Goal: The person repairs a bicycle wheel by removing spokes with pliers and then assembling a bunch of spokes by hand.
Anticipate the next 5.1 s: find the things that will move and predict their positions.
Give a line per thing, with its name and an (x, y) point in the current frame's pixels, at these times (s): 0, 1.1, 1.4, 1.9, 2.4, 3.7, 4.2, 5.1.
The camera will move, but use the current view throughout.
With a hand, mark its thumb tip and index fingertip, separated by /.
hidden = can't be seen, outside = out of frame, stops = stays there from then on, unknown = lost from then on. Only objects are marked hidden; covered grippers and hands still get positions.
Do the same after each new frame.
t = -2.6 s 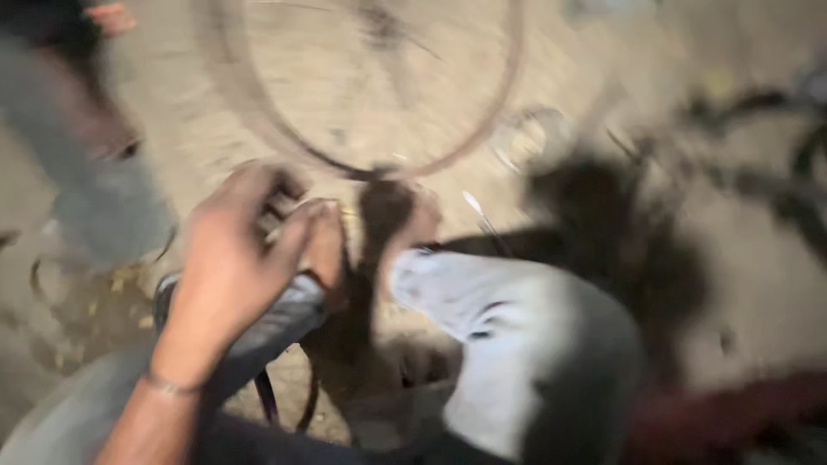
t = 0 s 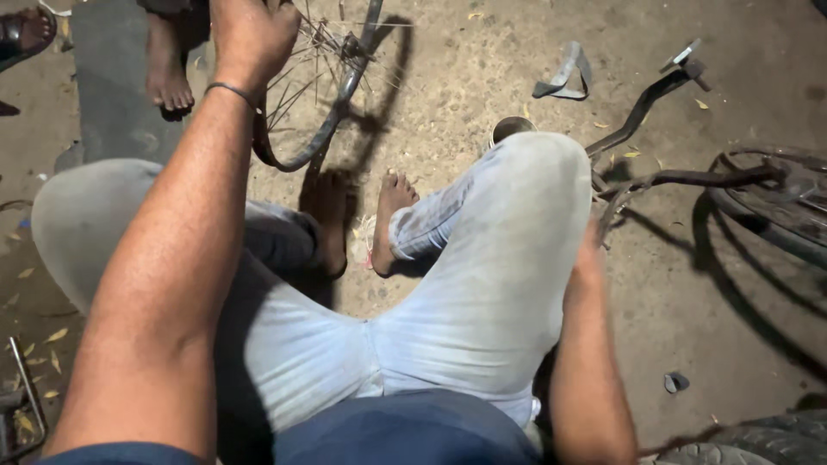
rusty bicycle wheel: (329, 54) (303, 21) (300, 23) (316, 26) (336, 33) (362, 42) (356, 56) (325, 46)
yellow-handled pliers: hidden (317, 67) (309, 71) (395, 55) (318, 77) (336, 100) (351, 113) (360, 82)
left hand: (287, 9)/(276, 1) (257, 8)/outside (265, 14)/outside (286, 18)/(263, 2) (281, 18)/(267, 5) (317, 59)/(301, 30) (318, 46)/(300, 21) (299, 41)/(286, 39)
right hand: (580, 206)/(574, 189) (324, 104)/(314, 104) (309, 96)/(311, 100) (354, 85)/(366, 84) (322, 106)/(309, 99) (323, 123)/(314, 125) (347, 136)/(349, 129) (369, 121)/(380, 116)

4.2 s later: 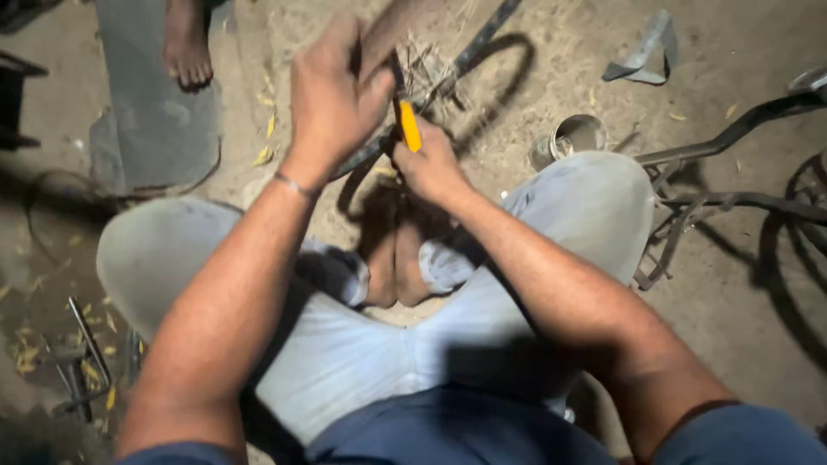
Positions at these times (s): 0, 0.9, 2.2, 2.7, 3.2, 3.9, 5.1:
rusty bicycle wheel: (421, 67) (378, 52) (406, 69) (422, 72) (417, 73) (417, 72) (452, 59)
yellow-handled pliers: (407, 123) (425, 103) (455, 117) (413, 119) (400, 134) (400, 124) (506, 116)
left hand: (382, 69)/(364, 40) (359, 56)/(342, 49) (376, 44)/(372, 60) (381, 48)/(371, 50) (382, 46)/(369, 52) (362, 42)/(355, 28) (402, 97)/(401, 98)
right hand: (402, 151)/(403, 140) (432, 150)/(444, 141) (431, 136)/(426, 127) (388, 125)/(392, 129) (383, 135)/(387, 136) (378, 141)/(384, 139) (486, 100)/(530, 50)

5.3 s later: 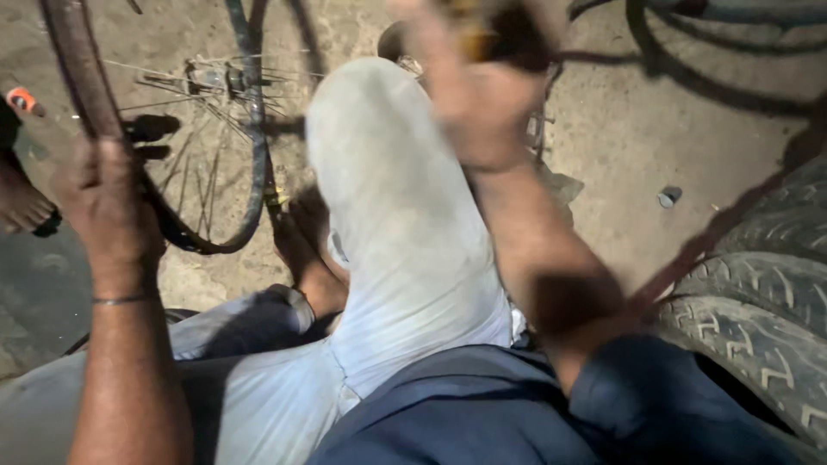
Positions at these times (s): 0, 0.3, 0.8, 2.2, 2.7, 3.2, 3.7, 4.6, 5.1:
rusty bicycle wheel: (187, 84) (190, 81) (167, 88) (151, 89) (156, 73) (133, 100) (124, 103) (149, 96) (138, 100)
yellow-handled pliers: (472, 28) (514, 45) outside (191, 194) (225, 128) (196, 118) (194, 110) (194, 169) (197, 131)
left hand: (103, 142)/(143, 139) (96, 144)/(141, 141) (50, 119)/(71, 140) (117, 133)/(121, 149) (95, 99)/(116, 124) (70, 109)/(109, 131) (69, 105)/(108, 130) (85, 118)/(108, 145) (75, 112)/(116, 138)
right hand: (409, 19)/(418, 13) (473, 34)/(489, 32) outside (174, 212)/(179, 217) (216, 160)/(232, 166) (204, 165)/(209, 158) (198, 160)/(208, 155) (185, 183)/(178, 176) (181, 160)/(198, 153)

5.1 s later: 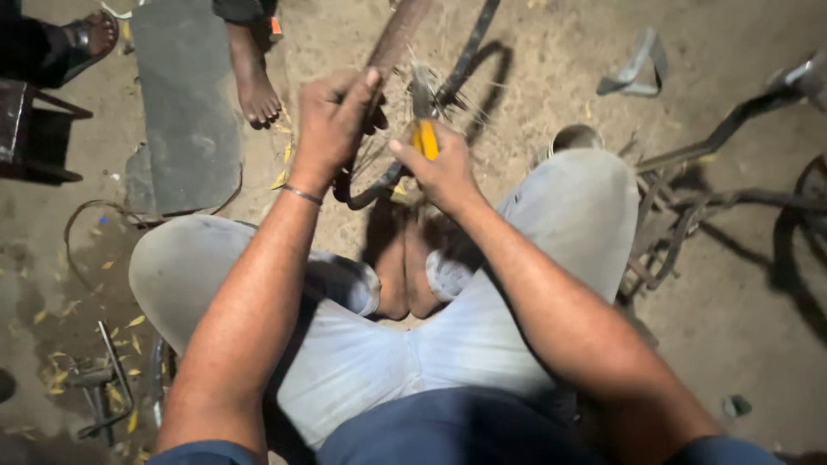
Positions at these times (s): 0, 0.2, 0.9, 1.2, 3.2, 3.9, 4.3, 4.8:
rusty bicycle wheel: (413, 88) (413, 80) (409, 108) (410, 120) (429, 119) (398, 114) (371, 108) (413, 121)
yellow-handled pliers: (424, 127) (442, 132) (451, 131) (461, 140) (690, 211) (676, 198) (480, 118) (389, 181)
left hand: (375, 75)/(377, 102) (390, 77)/(390, 107) (416, 110)/(429, 91) (419, 109)/(434, 87) (376, 107)/(376, 118) (363, 44)/(366, 67) (311, 37)/(330, 42) (381, 87)/(395, 61)
right hand: (399, 140)/(411, 141) (410, 131)/(421, 124) (427, 112)/(418, 82) (433, 116)/(425, 85) (717, 158)/(724, 156) (609, 186)/(631, 173) (438, 161)/(433, 143) (390, 228)/(360, 190)

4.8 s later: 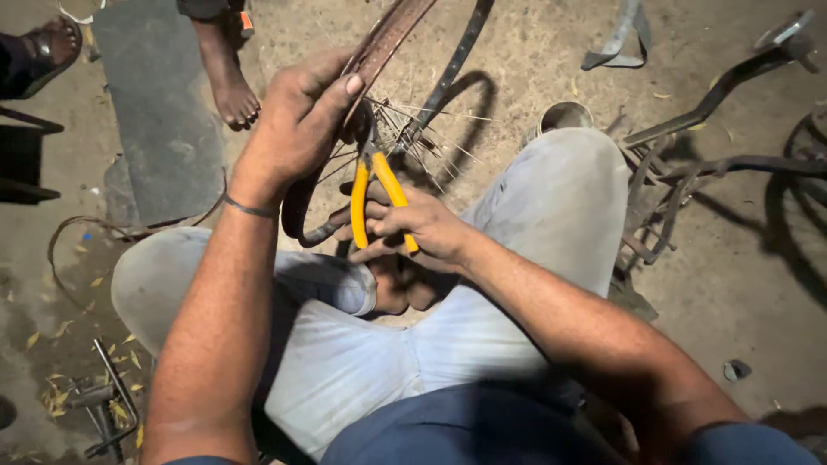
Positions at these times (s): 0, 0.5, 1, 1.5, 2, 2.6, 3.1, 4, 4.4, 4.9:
rusty bicycle wheel: (394, 114) (392, 101) (394, 93) (391, 116) (382, 129) (398, 128) (388, 128) (401, 126) (392, 124) (380, 130)
yellow-handled pliers: (375, 178) (387, 165) (402, 155) (431, 119) (410, 149) (395, 151) (400, 147) (409, 147) (453, 115) (448, 84)
left hand: (356, 80)/(369, 51) (369, 97)/(380, 82) (372, 91)/(381, 66) (353, 60)/(374, 83) (348, 67)/(359, 59) (369, 70)/(365, 32) (350, 67)/(334, 22) (371, 75)/(368, 31) (358, 69)/(377, 79) (361, 93)/(378, 86)
right hand: (380, 227)/(346, 189) (382, 195)/(348, 190) (379, 181)/(388, 194) (405, 159)/(407, 172) (398, 177)/(372, 168) (386, 189)/(380, 177) (394, 186)/(399, 173) (400, 178)/(389, 171) (422, 145)/(425, 138) (407, 98)/(417, 83)

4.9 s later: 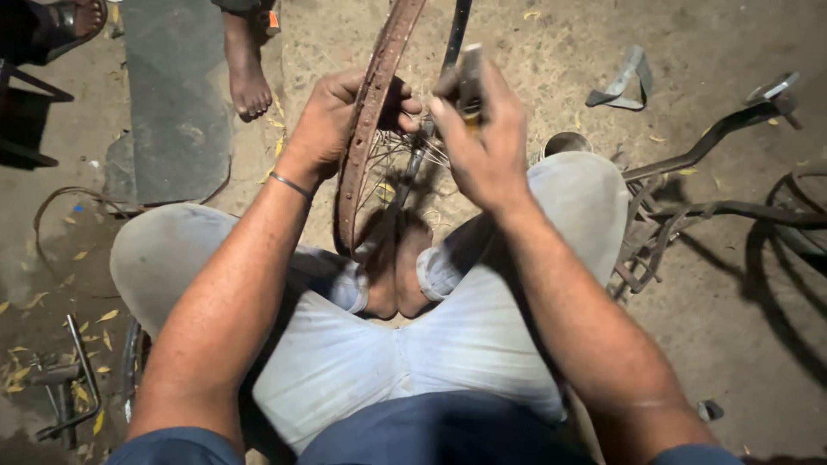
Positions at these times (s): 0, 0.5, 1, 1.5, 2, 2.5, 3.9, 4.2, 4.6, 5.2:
rusty bicycle wheel: (398, 132) (404, 120) (407, 113) (416, 122) (428, 102) (414, 98) (443, 99) (454, 85) (442, 91) (433, 119)
yellow-handled pliers: (470, 93) (423, 114) (421, 111) (535, 76) (700, 181) (667, 184) (407, 182) (412, 179) (432, 141) (416, 147)
left hand: (385, 94)/(401, 91) (393, 116)/(408, 99) (393, 106)/(400, 99) (401, 118)/(401, 95) (363, 59)/(374, 81) (339, 64)/(346, 82) (399, 114)/(387, 110) (403, 116)/(391, 109) (422, 68)/(411, 80) (397, 79)/(394, 60)
right hand: (431, 101)/(441, 89) (393, 112)/(411, 86) (397, 107)/(415, 75) (492, 47)/(512, 50) (681, 145)/(698, 141) (616, 177)/(645, 150) (399, 192)/(366, 191) (390, 194)/(394, 204) (412, 168)/(413, 178) (422, 160)/(400, 159)

